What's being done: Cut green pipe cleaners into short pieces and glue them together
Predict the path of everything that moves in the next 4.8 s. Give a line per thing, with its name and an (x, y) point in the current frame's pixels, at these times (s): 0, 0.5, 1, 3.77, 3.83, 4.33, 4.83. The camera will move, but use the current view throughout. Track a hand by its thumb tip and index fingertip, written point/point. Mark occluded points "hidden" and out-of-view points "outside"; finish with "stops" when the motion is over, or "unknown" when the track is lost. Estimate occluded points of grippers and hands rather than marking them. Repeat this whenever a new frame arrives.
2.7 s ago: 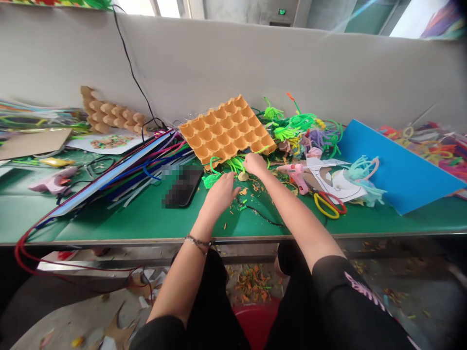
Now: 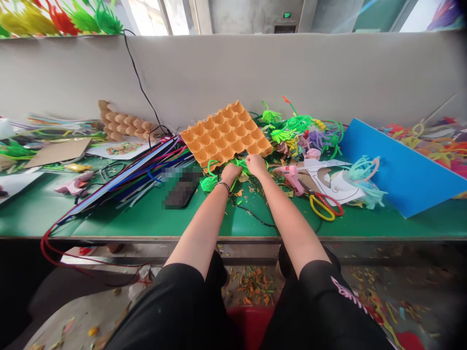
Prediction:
bunch of green pipe cleaners: (240, 167) (240, 167) (233, 176) hidden hidden (235, 170) (231, 173)
lime green pipe cleaner: hidden hidden hidden (242, 153) (241, 153) (269, 114) (281, 121)
right hand: (246, 161)/(246, 162) (260, 114)/(256, 120) (262, 137)/(253, 128) (252, 149)/(253, 153) (255, 145)/(255, 150) (311, 112)/(303, 135) (293, 138)/(287, 151)

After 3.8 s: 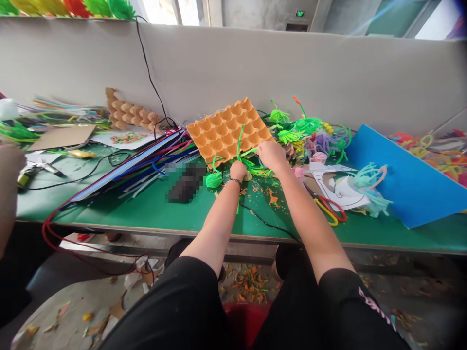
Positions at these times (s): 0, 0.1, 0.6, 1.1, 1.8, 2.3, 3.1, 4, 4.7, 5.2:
bunch of green pipe cleaners: hidden hidden (240, 168) (237, 171) (230, 177) (227, 183) (257, 220) (223, 219) (186, 227) (201, 235)
lime green pipe cleaner: (249, 152) (249, 151) (285, 113) (297, 122) hidden hidden hidden (269, 216) (336, 134) (318, 135)
right hand: (260, 148)/(260, 152) (263, 144)/(263, 149) (329, 114)/(318, 138) (307, 140)/(299, 153) (246, 210)/(245, 220) (257, 229)/(247, 224) (269, 209)/(258, 212) (315, 182)/(309, 185) (352, 143)/(351, 143) (392, 145)/(394, 137)

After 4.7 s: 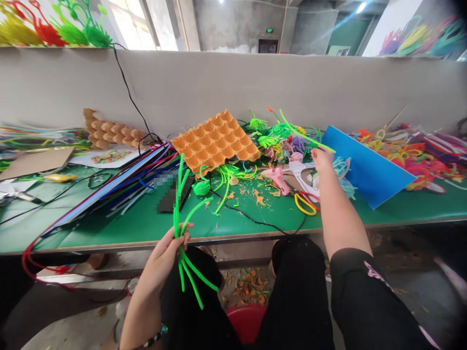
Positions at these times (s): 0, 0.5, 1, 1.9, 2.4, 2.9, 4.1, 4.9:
bunch of green pipe cleaners: (178, 233) (193, 237) (234, 225) (231, 241) (230, 243) (230, 245) (188, 215) (215, 183)
lime green pipe cleaner: (304, 136) (288, 138) stops
left hand: (187, 235)/(191, 227) (200, 229)/(203, 237) (240, 217)/(245, 227) (240, 220)/(251, 230) (237, 212)/(249, 218) (242, 220)/(243, 233) (196, 204)/(198, 208) (229, 184)/(225, 185)
right hand: (320, 142)/(319, 142) (347, 141)/(347, 135) (239, 212)/(240, 222) (242, 186)/(237, 195) (237, 195)/(233, 206) (237, 190)/(228, 200) unknown

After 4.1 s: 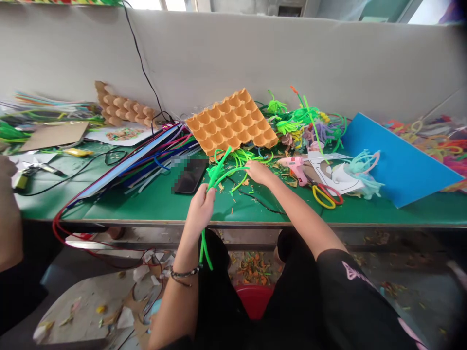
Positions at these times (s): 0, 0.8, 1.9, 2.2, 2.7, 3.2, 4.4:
bunch of green pipe cleaners: (207, 199) (231, 169) (240, 145) (239, 145) (242, 191) (256, 205) (259, 220)
left hand: (214, 189)/(216, 193) (246, 170)/(241, 172) (248, 148)/(246, 149) (246, 138)/(257, 136) (255, 165)/(259, 179) (271, 190)/(262, 207) (273, 199)/(277, 210)

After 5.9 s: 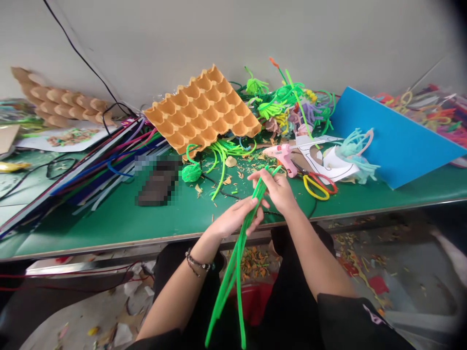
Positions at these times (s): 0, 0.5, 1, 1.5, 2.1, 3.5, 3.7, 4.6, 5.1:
bunch of green pipe cleaners: (242, 235) (241, 223) (234, 225) (234, 223) (237, 218) (237, 210) (239, 209) (248, 205) (243, 216)
left hand: (256, 197)/(264, 209) (255, 192)/(257, 201) (239, 183)/(246, 191) (239, 189)/(244, 197) (243, 188)/(242, 195) (245, 194)/(247, 206) (247, 196)/(248, 212) (253, 202)/(255, 212) (259, 199)/(254, 213)
right hand: (260, 169)/(246, 180) (256, 171)/(237, 179) (263, 166)/(256, 182) (237, 193)/(252, 208) (241, 188)/(247, 197) (244, 201)/(251, 202) (243, 191)/(239, 196) (267, 172)/(264, 190) (254, 196)/(249, 203)

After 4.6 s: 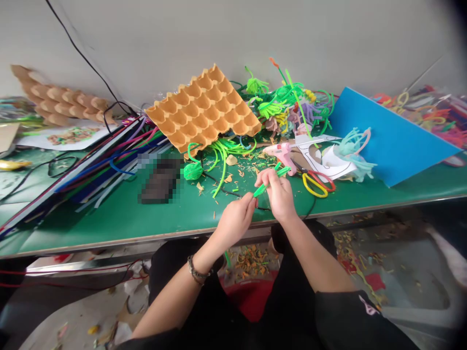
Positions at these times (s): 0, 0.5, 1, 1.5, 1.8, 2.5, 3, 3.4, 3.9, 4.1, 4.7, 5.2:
bunch of green pipe cleaners: (250, 201) (246, 212) (248, 205) (251, 206) (245, 207) (244, 205) (241, 197) (243, 201) (242, 200) (242, 196) (240, 197) (243, 202)
left hand: (255, 199)/(256, 208) (260, 196)/(256, 210) (262, 196)/(262, 209) (264, 201)/(262, 215) (258, 202)/(255, 215) (259, 201)/(257, 213) (253, 192)/(251, 207) (256, 195)/(252, 210) (255, 194)/(251, 210) (253, 191)/(251, 207) (250, 189)/(253, 202) (254, 194)/(254, 209)
right hand: (269, 169)/(265, 187) (256, 193)/(251, 199) (272, 181)/(266, 189) (277, 180)/(276, 194) (275, 187)/(277, 187) (278, 183)/(281, 187) (277, 183)/(273, 182) (259, 185)/(256, 196) (260, 182)/(258, 188) (257, 185)/(252, 185) (258, 185)/(248, 181) (262, 188)/(250, 184)

